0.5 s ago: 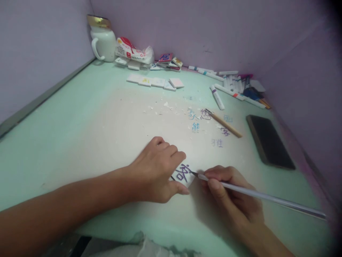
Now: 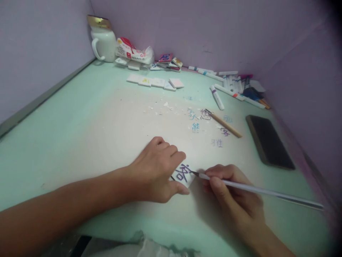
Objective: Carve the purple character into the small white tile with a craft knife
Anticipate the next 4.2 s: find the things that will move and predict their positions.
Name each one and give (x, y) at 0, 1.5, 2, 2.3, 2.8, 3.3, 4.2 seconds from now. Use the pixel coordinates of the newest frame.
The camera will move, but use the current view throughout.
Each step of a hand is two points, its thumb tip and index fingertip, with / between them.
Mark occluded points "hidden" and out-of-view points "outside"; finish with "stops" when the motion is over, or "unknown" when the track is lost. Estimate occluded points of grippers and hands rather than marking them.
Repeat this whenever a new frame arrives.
silver craft knife: (254, 189) (261, 186) (246, 166) (246, 172) (245, 178) (243, 175) (245, 171)
right hand: (212, 176)/(207, 181) (220, 177)/(214, 184) (209, 168)/(204, 173) (211, 171)/(207, 176) (205, 174)/(202, 179) (204, 172)/(202, 179) (206, 168)/(205, 172)

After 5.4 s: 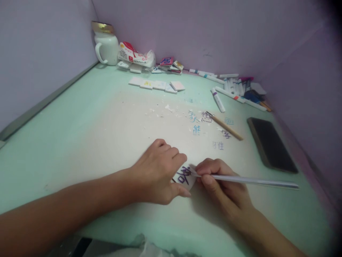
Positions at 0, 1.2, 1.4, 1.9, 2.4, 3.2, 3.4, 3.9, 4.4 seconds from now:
silver craft knife: (243, 180) (241, 172) (240, 171) (241, 174) (240, 178) (188, 158) stops
small white tile with purple character: (185, 176) (179, 166) (180, 166) (179, 166) (179, 166) (179, 166) (179, 166) (180, 163) (180, 159)
left hand: (189, 193)/(181, 167) (181, 181)/(169, 163) (176, 179)/(169, 162) (176, 178)/(167, 164) (176, 176)/(169, 164) (173, 173)/(170, 163) (172, 173)/(171, 163) unknown
right hand: (203, 175)/(199, 179) (219, 155)/(213, 153) (221, 155)/(213, 152) (218, 161)/(210, 160) (217, 164)/(213, 162) (234, 120)/(228, 114) (229, 117)/(226, 115) (222, 125)/(219, 121) (225, 123)/(221, 122)

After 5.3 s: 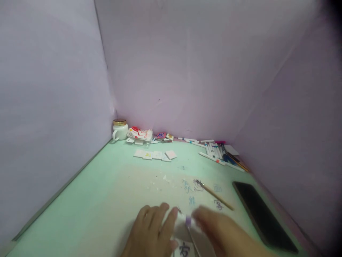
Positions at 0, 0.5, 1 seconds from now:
white marker with purple tip: (190, 221) (209, 246) outside

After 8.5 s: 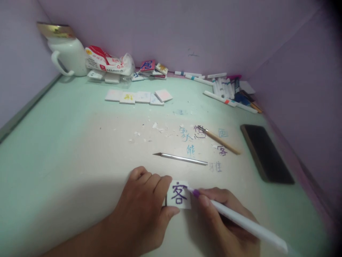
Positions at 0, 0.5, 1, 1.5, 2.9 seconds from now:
white marker with purple tip: (236, 218) (236, 219) (228, 205) (228, 208) (234, 216)
right hand: (198, 197)/(196, 198) (198, 197)/(195, 199) (197, 193)/(194, 191) (195, 194)/(191, 190) (198, 200)/(196, 197)

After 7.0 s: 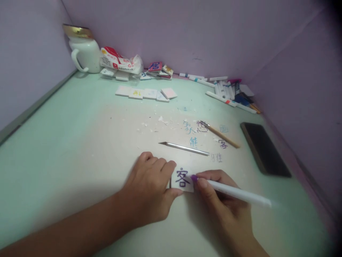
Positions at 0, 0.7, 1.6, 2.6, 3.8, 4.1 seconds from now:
right hand: (198, 177)/(196, 180) (200, 177)/(199, 180) (193, 180)/(192, 183) (201, 179)/(198, 183) (202, 179)/(201, 184) (203, 178)/(201, 186)

